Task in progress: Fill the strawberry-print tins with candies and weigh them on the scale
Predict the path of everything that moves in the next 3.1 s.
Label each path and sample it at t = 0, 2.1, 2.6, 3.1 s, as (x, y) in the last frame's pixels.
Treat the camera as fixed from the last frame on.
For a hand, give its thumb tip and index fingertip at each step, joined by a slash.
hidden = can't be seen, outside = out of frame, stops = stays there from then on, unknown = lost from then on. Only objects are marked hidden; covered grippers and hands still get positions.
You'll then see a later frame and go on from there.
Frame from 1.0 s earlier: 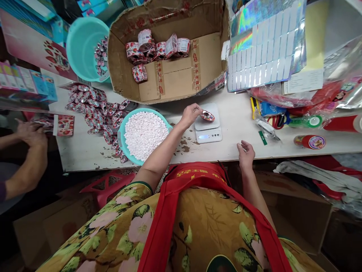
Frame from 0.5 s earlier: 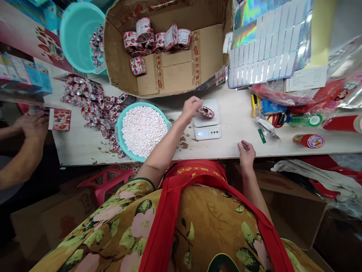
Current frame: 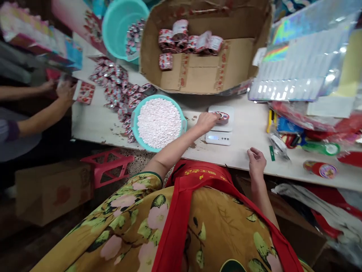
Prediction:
strawberry-print tin: hidden (261, 136) (257, 162) (295, 170)
strawberry-print tin: (180, 29) hidden (234, 42) (234, 42)
right hand: (249, 151)/(251, 149) (246, 136)/(254, 128) (246, 163)/(255, 153) (282, 169)/(290, 162)

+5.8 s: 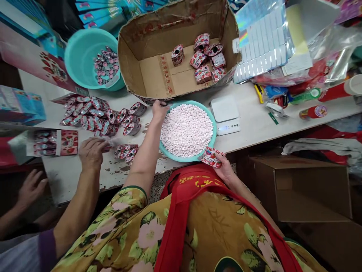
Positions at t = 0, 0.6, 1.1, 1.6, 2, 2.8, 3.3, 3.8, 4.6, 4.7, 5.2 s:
strawberry-print tin: (212, 157) (221, 143) (212, 139) (212, 139) (191, 128) (189, 126) (185, 124) (231, 116) (225, 104) stops
strawberry-print tin: (203, 74) (203, 74) (203, 74) (203, 74) (203, 74) (203, 74) (203, 74) (203, 74) (203, 74) (202, 77) (217, 70)
right hand: (214, 154)/(210, 151) (215, 146)/(220, 138) (214, 146)/(216, 139) (205, 141)/(209, 133) (185, 133)/(186, 127) (183, 128)/(188, 122) (182, 133)/(188, 128) (232, 117)/(236, 113) (204, 61)/(210, 51) (198, 67)/(206, 59) (208, 79)/(212, 67)

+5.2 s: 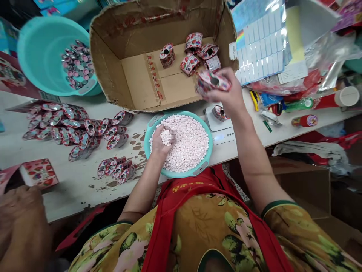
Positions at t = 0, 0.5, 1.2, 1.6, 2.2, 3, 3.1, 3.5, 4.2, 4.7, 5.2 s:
strawberry-print tin: (213, 82) (182, 145) (179, 142) (181, 141) (184, 140) (235, 142) (247, 143) (253, 150) (252, 152) (249, 152) (251, 149)
left hand: (163, 123)/(166, 129) (164, 130)/(168, 139) (162, 123)/(167, 135) (168, 122)/(172, 135) (183, 119)/(179, 135) (182, 125)/(178, 131) (192, 128)/(187, 131) (220, 112)/(225, 113) (218, 107)/(213, 109) (218, 117)/(219, 118) (218, 110)/(222, 111)
right hand: (203, 91)/(208, 77) (180, 153)/(177, 143) (176, 150)/(178, 142) (179, 149)/(182, 142) (180, 147)/(180, 141) (229, 146)/(232, 135) (241, 146)/(245, 137) (251, 150)/(254, 143) (250, 152)/(254, 145) (247, 153)/(250, 147) (249, 150)/(251, 144)

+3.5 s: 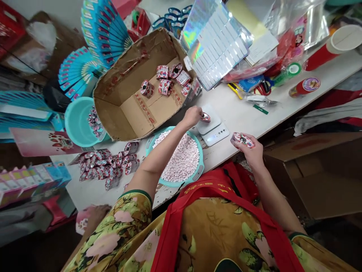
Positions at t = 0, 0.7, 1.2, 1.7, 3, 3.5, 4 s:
strawberry-print tin: (205, 117) (205, 117) (205, 117) (205, 117) (204, 115) (141, 141) (135, 160)
strawberry-print tin: (243, 141) (243, 143) (241, 144) (242, 140) (247, 141) (207, 116) (205, 118)
left hand: (199, 117)/(201, 116) (188, 115)/(185, 118) (196, 122)/(199, 122) (193, 116)/(198, 116) (198, 115)/(203, 112) (144, 143)/(144, 146) (141, 156)/(142, 155)
right hand: (234, 142)/(240, 134) (235, 144)/(241, 136) (233, 146)/(239, 138) (234, 142)/(239, 135) (240, 142)/(244, 135) (203, 122)/(207, 112) unknown

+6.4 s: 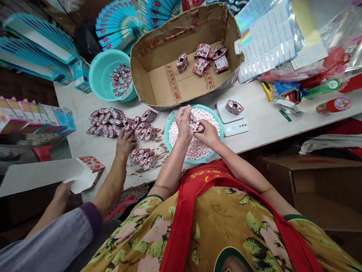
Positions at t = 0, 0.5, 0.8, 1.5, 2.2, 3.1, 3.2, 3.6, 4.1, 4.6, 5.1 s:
strawberry-print tin: (198, 128) (201, 126) (203, 126) (221, 121) (200, 131) (212, 133) (213, 131) (239, 131) (258, 138) (264, 139) (264, 141)
left hand: (188, 100)/(190, 111) (191, 102)/(192, 110) (193, 100)/(196, 104) (202, 112)/(201, 115) (179, 107)/(185, 119) (184, 111)/(186, 117) (185, 107)/(187, 116) (234, 107)/(230, 108) (237, 108)/(240, 105) (230, 97)/(227, 104) (238, 107)/(236, 109)
right hand: (196, 133)/(195, 127) (199, 130)/(198, 123) (198, 129)/(198, 122) (216, 125)/(221, 116) (199, 135)/(196, 127) (209, 137)/(210, 127) (210, 136)/(212, 126) (237, 134)/(240, 125) (258, 137)/(262, 132) (262, 139)/(268, 135) (261, 140)/(267, 136)

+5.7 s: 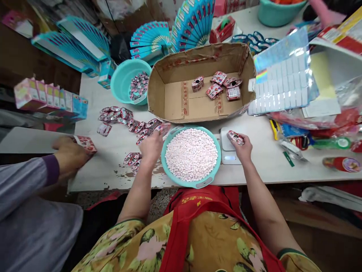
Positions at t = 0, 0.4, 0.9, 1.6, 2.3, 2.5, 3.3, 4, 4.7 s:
strawberry-print tin: (163, 129) (161, 136) stops
strawberry-print tin: (234, 94) hidden hidden (210, 154) (198, 150) (200, 149) (203, 148) (206, 155) (232, 179)
left hand: (163, 134)/(161, 137) (161, 136)/(160, 138) (195, 145)/(191, 139) (186, 141)/(183, 144) (182, 132)/(185, 143) (183, 131)/(187, 143) (196, 128)/(196, 142) (184, 128)/(185, 136) (239, 132)/(228, 135)

